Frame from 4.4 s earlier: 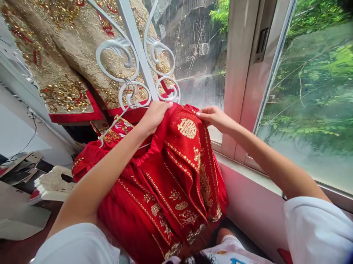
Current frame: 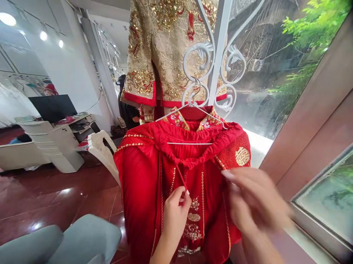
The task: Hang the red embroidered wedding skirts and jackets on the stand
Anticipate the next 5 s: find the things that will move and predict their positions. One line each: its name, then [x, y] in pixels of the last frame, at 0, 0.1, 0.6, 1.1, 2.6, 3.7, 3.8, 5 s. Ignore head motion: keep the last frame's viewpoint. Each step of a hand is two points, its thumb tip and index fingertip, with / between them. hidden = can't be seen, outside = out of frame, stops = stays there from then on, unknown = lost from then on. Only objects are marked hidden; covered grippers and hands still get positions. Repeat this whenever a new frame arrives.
red embroidered pleated skirt: [182, 187] [182, 187] [182, 186] [186, 178] [186, 183] [187, 187] [187, 187] [185, 193]
left hand: [186, 193]/[189, 193] [184, 194]/[187, 194] [183, 194]/[188, 193] [179, 173]/[179, 171] [173, 172]/[170, 167] [158, 173]/[157, 183] [154, 173]/[154, 190] [42, 119]/[49, 138]
right hand: [226, 187]/[217, 184] [196, 171]/[195, 177] [179, 179]/[180, 185] [194, 177]/[193, 180] [192, 177]/[187, 183] [198, 178]/[194, 186] [199, 178]/[196, 187] [249, 138]/[251, 149]

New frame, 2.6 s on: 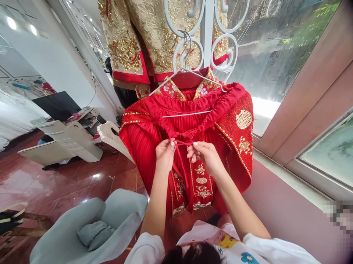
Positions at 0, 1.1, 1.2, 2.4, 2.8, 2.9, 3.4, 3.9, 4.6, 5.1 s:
red embroidered pleated skirt: [188, 150] [188, 153] [187, 153] [186, 158] [186, 158] [189, 157] [188, 158] [187, 162] [188, 161] [187, 156]
left hand: [174, 143]/[172, 140] [158, 143]/[160, 153] [154, 143]/[158, 159] [38, 106]/[55, 126] [118, 111]/[103, 106] [152, 116]/[133, 97] [179, 118]/[174, 122] [176, 105]/[176, 107] [167, 110]/[162, 119] [170, 103]/[173, 108]
right hand: [192, 144]/[188, 150] [198, 145]/[195, 152] [198, 145]/[196, 153] [251, 99]/[252, 111] [231, 105]/[227, 94] [217, 109]/[208, 98] [198, 118]/[196, 122] [198, 114]/[207, 120] [208, 99]/[210, 106] [200, 108]/[201, 109]

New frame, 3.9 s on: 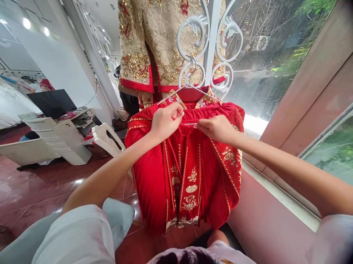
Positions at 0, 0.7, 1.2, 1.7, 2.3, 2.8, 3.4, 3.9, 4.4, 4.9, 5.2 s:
left hand: [179, 115]/[179, 117] [170, 119]/[164, 126] [174, 113]/[176, 118] [178, 113]/[170, 118] [181, 114]/[171, 121] [172, 114]/[160, 125] [162, 109]/[164, 110] [192, 114]/[187, 117] [188, 120]/[188, 121] [188, 124]/[188, 124] [183, 120]/[184, 120]
right hand: [198, 125]/[205, 131] [207, 113]/[209, 119] [200, 120]/[200, 121] [197, 120]/[195, 119] [183, 122]/[188, 124] [195, 115]/[204, 122] [200, 125]/[195, 127] [190, 112]/[184, 111] [192, 116]/[184, 114] [193, 118]/[188, 120] [198, 120]/[199, 122]

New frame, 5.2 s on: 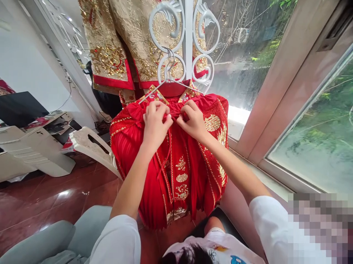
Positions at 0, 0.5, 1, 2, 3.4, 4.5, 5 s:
left hand: [166, 116]/[167, 116] [166, 110]/[160, 107] [161, 119]/[157, 113] [154, 116]/[152, 113] [151, 101]/[147, 100] [168, 117]/[168, 119] [155, 116]/[155, 117]
right hand: [182, 115]/[183, 117] [178, 105]/[180, 106] [183, 112]/[186, 111] [187, 109]/[192, 111] [189, 93]/[189, 97] [177, 135]/[180, 141] [180, 127]/[182, 132]

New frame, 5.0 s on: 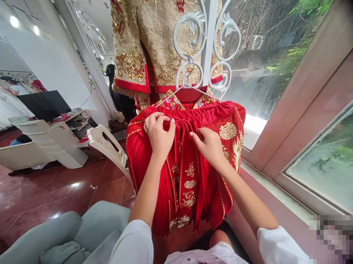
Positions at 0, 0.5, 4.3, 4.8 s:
red embroidered pleated skirt: [186, 167] [184, 164] [191, 174] [191, 174]
red jacket with gold embroidery: hidden hidden [112, 222] [9, 195]
left hand: [171, 119]/[170, 121] [176, 114]/[173, 116] unknown
right hand: [195, 132]/[196, 137] [205, 115]/[210, 122] [153, 190]/[129, 178] [14, 82]/[7, 76]

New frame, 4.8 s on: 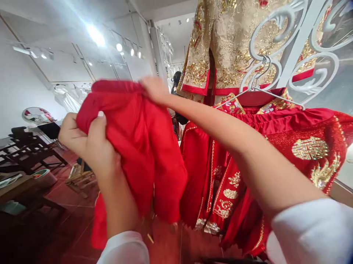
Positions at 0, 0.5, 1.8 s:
red jacket with gold embroidery: [135, 150] [171, 131] [200, 142]
left hand: [103, 117]/[90, 129] [162, 125]/[159, 132] [185, 129]/[186, 121]

